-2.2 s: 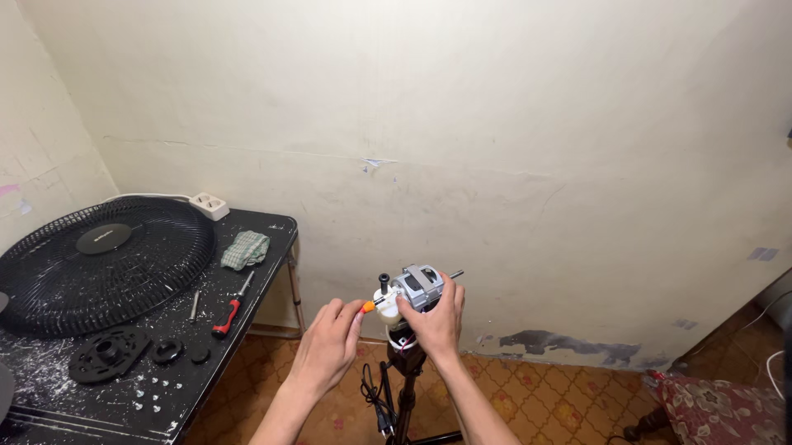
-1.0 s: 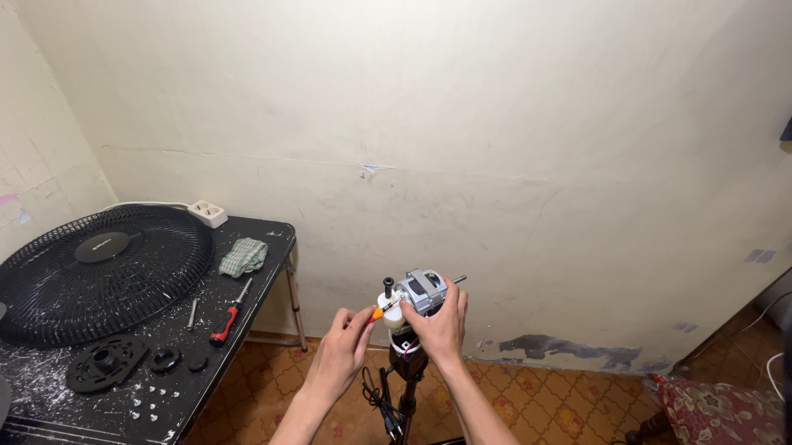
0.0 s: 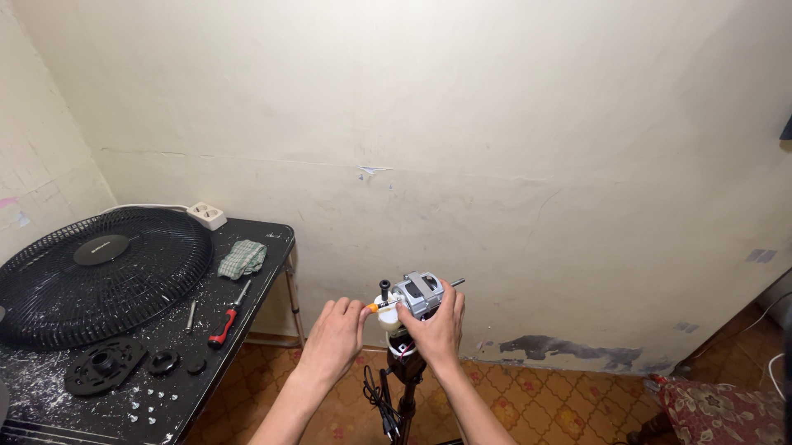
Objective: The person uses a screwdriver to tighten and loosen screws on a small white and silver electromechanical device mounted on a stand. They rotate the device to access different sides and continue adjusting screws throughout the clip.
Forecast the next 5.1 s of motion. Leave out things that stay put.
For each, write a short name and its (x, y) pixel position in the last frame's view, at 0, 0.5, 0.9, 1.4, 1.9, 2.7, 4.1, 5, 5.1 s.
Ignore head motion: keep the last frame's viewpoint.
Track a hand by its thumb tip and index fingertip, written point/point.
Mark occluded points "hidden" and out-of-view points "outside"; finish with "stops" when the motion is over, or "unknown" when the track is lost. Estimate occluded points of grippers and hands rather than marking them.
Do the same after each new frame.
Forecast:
left hand: (368, 313)/(362, 310) (371, 315)/(361, 312) (373, 314)/(365, 326) (375, 319)/(363, 323) (378, 316)/(368, 326) (376, 318)/(365, 337) (382, 327)/(366, 327) (377, 326)/(363, 323) (378, 328)/(358, 330)

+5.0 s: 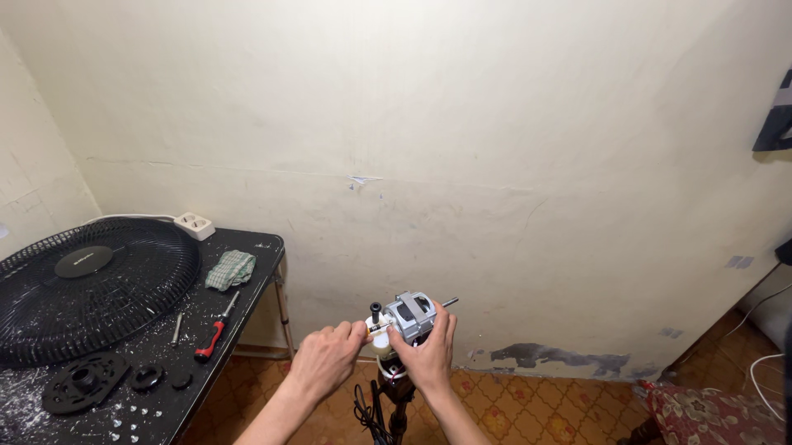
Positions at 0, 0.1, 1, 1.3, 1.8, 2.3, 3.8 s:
red and orange screwdriver: (368, 330) (365, 333) (370, 333) (367, 336) (370, 337) (371, 338) (437, 336)
left hand: (366, 338)/(352, 335) (368, 340)/(348, 342) (360, 346)/(352, 334) (367, 337)/(355, 348) (370, 346)/(354, 341) (368, 339)/(359, 358) (388, 331)/(380, 324)
right hand: (392, 329)/(430, 300) (391, 330)/(429, 299) (391, 330)/(430, 300) (392, 329)/(431, 297) (393, 330)/(431, 299) (395, 332)/(432, 299) (432, 351)/(423, 342)

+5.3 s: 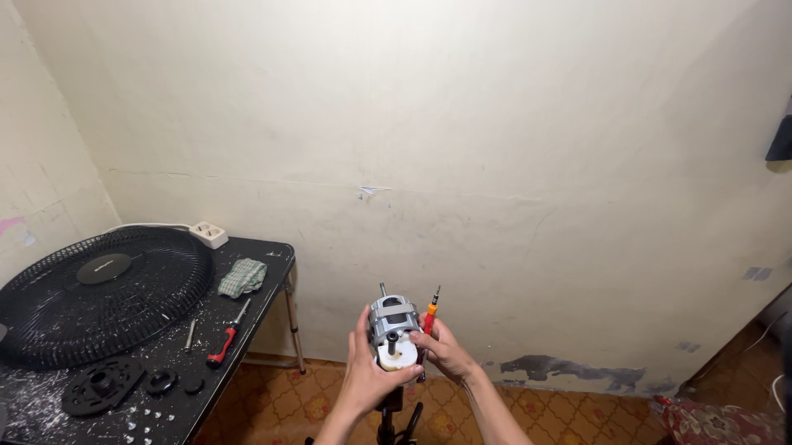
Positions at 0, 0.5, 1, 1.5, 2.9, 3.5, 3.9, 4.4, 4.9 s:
red and orange screwdriver: (431, 314) (433, 392) (436, 375) (441, 385) (422, 351) (428, 349) (429, 342) (435, 341) (446, 371)
left hand: (419, 369)/(363, 307) (408, 377)/(381, 288) (415, 377)/(407, 311) (413, 373)/(403, 315) (412, 358)/(395, 309) (419, 357)/(396, 311) (422, 350)/(393, 309) (426, 350)/(398, 308) (412, 368)/(396, 315)
right hand: (415, 335)/(414, 324) (415, 384)/(413, 380) (415, 374)/(410, 383) (436, 381)/(435, 380) (420, 357)/(434, 346) (426, 345)/(433, 345) (436, 357)/(435, 337) (438, 343)/(437, 334) (450, 390)/(448, 363)

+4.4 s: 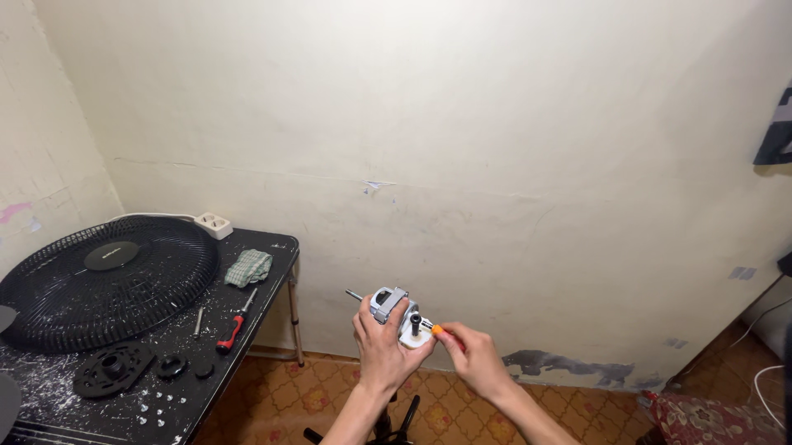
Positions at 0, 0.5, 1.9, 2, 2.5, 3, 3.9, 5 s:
red and orange screwdriver: (439, 331) (449, 361) (416, 359) (416, 362) (411, 367) (405, 368) (419, 375) (431, 350)
white and silver fan motor: (398, 315) (396, 319) (391, 326) (392, 326) (390, 327) (383, 324) (384, 324) (392, 319)
left hand: (431, 340)/(405, 300) (418, 357)/(403, 306) (408, 364)/(396, 314) (410, 362)/(397, 313) (401, 368)/(394, 312) (399, 386)/(372, 303) (403, 369)/(386, 308) (415, 357)/(404, 308)
right hand: (443, 333)/(442, 325) (454, 379)/(451, 353) (412, 363)/(411, 374) (414, 364)/(414, 376) (407, 368)/(404, 376) (402, 364)/(400, 376) (423, 371)/(417, 377) (435, 354)/(432, 350)

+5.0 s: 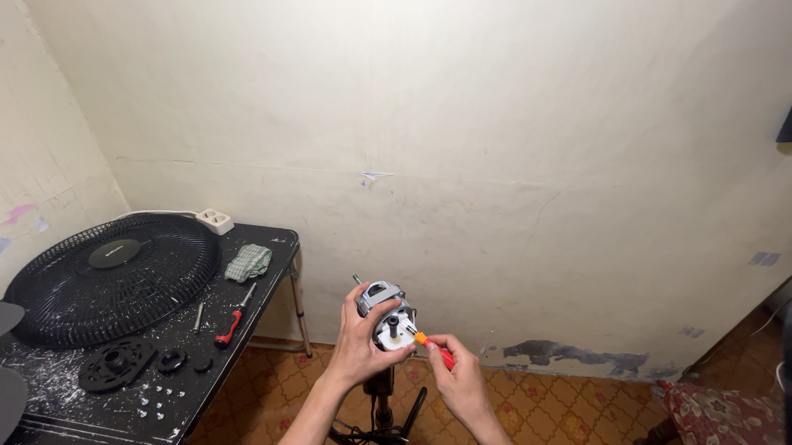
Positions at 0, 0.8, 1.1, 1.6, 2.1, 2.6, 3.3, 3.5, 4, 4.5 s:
red and orange screwdriver: (428, 344) (430, 341) (425, 342) (422, 342) (424, 337) (423, 338) (423, 336) (424, 341) (423, 344) (418, 371)
left hand: (410, 351)/(397, 302) (411, 350)/(398, 303) (411, 350)/(397, 303) (411, 349)/(396, 303) (414, 347)/(398, 301) (413, 347)/(396, 300) (413, 350)/(396, 300) (409, 346)/(403, 305) (409, 335)/(412, 319) (406, 356)/(405, 315)
right hand: (431, 347)/(429, 344) (431, 343)/(429, 341) (425, 343)/(426, 334) (441, 336)/(438, 323) (422, 340)/(429, 338) (437, 328)/(429, 341) (430, 343)/(431, 330) (443, 343)/(437, 333) (420, 350)/(426, 328) (418, 348)/(409, 358)

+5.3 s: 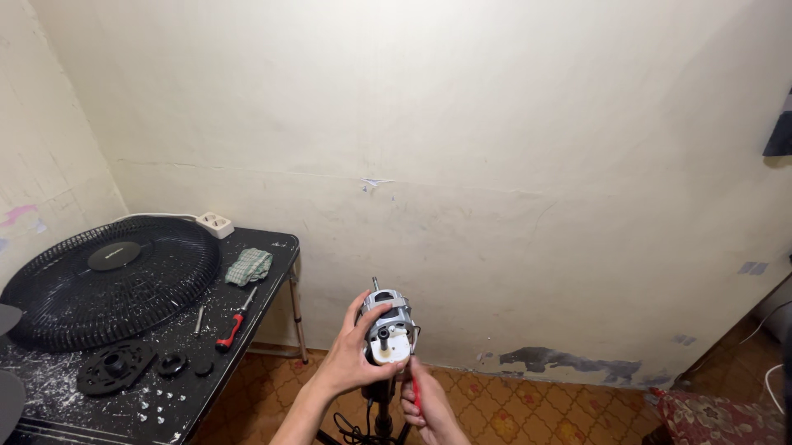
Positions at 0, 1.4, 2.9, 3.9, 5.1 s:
red and orange screwdriver: (415, 386) (413, 355) (432, 346) (421, 349) (416, 342)
left hand: (399, 369)/(390, 304) (405, 363)/(375, 297) (413, 352)/(375, 295) stops
right hand: (415, 363)/(404, 375) (420, 358)/(407, 368) (438, 358)/(447, 352) (429, 377)/(429, 365) (414, 347)/(423, 348)

